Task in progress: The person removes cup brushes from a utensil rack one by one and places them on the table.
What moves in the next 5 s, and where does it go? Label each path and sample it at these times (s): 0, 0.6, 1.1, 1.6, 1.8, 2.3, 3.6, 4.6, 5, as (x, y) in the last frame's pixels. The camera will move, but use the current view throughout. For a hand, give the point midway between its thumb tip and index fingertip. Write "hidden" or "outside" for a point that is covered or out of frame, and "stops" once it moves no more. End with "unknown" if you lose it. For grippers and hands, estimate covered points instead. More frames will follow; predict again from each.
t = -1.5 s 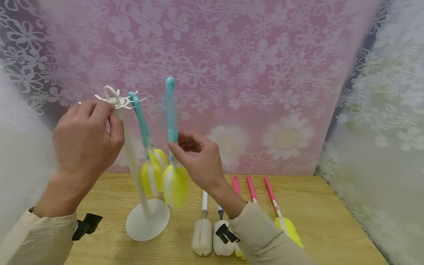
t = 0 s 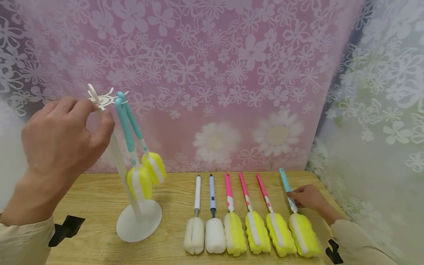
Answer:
teal-handled yellow sponge brush: (134, 155) (134, 155) (134, 155) (134, 155) (134, 155) (113, 154) (178, 178) (175, 211) (176, 215)
right hand: (292, 197) (286, 201) (269, 176) (174, 163) (143, 154) (129, 151) (190, 161) (183, 197) (184, 197)

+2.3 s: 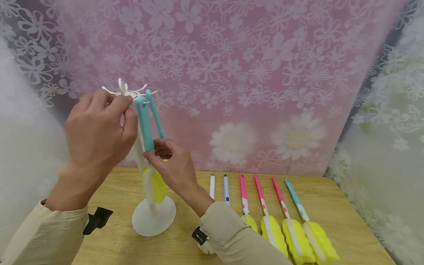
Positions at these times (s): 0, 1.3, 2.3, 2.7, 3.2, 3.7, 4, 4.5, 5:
teal-handled yellow sponge brush: (150, 155) (200, 178) (192, 210) stops
teal-handled yellow sponge brush: (162, 135) (162, 135) (162, 135) (162, 135) (162, 135) (162, 135) (157, 155) (156, 153) (203, 144)
left hand: (133, 103) (133, 103) (134, 103) (135, 106) (142, 104) (139, 104) (136, 106) stops
right hand: (152, 148) (208, 161) (198, 196) (200, 196) (196, 173) (177, 156) (160, 148) (154, 146) (197, 133)

